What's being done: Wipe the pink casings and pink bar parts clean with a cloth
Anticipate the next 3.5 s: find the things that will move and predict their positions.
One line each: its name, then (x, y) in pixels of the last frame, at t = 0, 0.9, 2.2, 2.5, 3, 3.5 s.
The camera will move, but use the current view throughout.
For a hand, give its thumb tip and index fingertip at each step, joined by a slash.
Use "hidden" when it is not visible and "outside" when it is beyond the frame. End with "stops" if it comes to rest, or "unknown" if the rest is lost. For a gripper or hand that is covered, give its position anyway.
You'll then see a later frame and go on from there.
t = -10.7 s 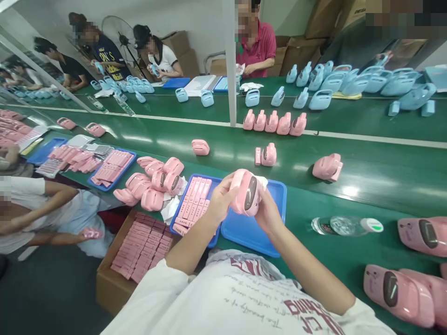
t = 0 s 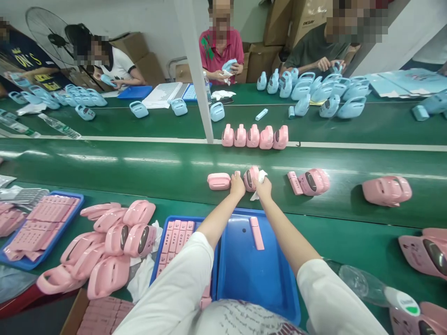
white wiping cloth: (260, 181) (244, 205) outside outside outside outside
pink casing with handle: (251, 178) (263, 190) stops
pink casing with handle: (219, 181) (224, 222) (244, 325) outside outside outside
pink bar part: (237, 175) (249, 187) stops
left hand: (241, 180)/(239, 172) (209, 210)/(216, 204) outside/(223, 300) outside/(218, 319) outside/(235, 314) outside/(256, 299)
right hand: (253, 177)/(256, 181) (244, 212)/(239, 205) outside outside/(252, 331) outside/(264, 303) outside/(279, 323)

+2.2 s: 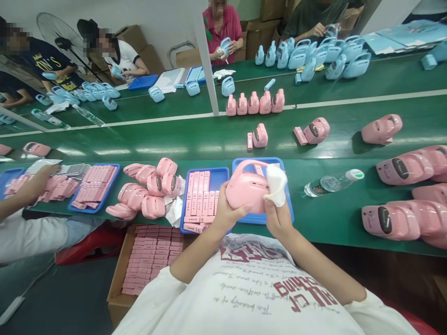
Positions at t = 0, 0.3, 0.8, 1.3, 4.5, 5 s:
white wiping cloth: (276, 184) (276, 188) (280, 192) (285, 195) hidden (367, 175)
pink casing with handle: (248, 188) (247, 188) (259, 195) (260, 199) (282, 190) (266, 178)
clear plastic bottle with white cap: (333, 183) (333, 183) (333, 183) (333, 183) hidden (346, 176)
left hand: (251, 207)/(234, 183) (255, 210)/(231, 180) (245, 211)/(242, 190) (254, 218)/(257, 191) (267, 192)/(270, 184) (264, 186)/(259, 179)
right hand: (264, 202)/(259, 190) (262, 202)/(253, 192) (280, 194)/(260, 180) (280, 202)/(271, 194) unknown

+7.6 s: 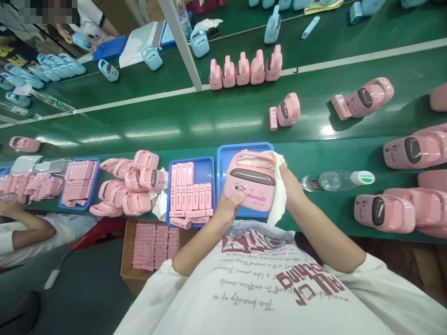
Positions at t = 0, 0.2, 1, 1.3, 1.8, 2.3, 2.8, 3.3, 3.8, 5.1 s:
white wiping cloth: (278, 191) (279, 190) (285, 198) (281, 197) (275, 187) (246, 183) (250, 179) (255, 166) (247, 129) (378, 177)
pink casing with handle: (251, 181) (253, 182) (260, 177) (254, 179) (252, 180) (238, 168) (224, 172) (208, 127) (213, 116) (222, 120)
pink casing with handle: (152, 180) (152, 180) (152, 180) (152, 180) (152, 180) (152, 180) (152, 180) (152, 180) (152, 180) (229, 175)
pink bar part: (244, 156) (244, 156) (244, 156) (244, 156) (244, 156) (244, 156) (244, 156) (244, 156) (232, 114) (237, 124)
left hand: (244, 192)/(243, 178) (234, 184)/(243, 177) (235, 180)/(245, 170) (233, 173)/(242, 170) (226, 167)/(253, 176) (227, 175)/(235, 168) (224, 190)/(220, 179) (219, 146)/(208, 133) (224, 136)/(211, 124) (221, 176)/(217, 179)
right hand: (278, 161)/(253, 159) (284, 164)/(259, 164) (265, 153)/(246, 157) (264, 158)/(244, 164) (266, 157)/(258, 161) (240, 195)/(244, 187) (249, 174)/(242, 181) (247, 174)/(250, 169) (239, 128)/(242, 130) (369, 184)/(365, 190)

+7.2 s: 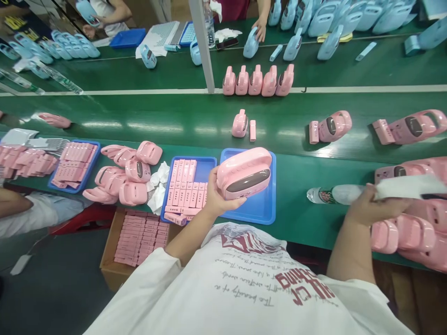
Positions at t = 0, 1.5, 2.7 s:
white wiping cloth: hidden (252, 193) (262, 160)
pink casing with handle: (244, 173) (255, 169) (243, 187)
left hand: (246, 202)/(227, 167) (254, 192)/(233, 170) unknown

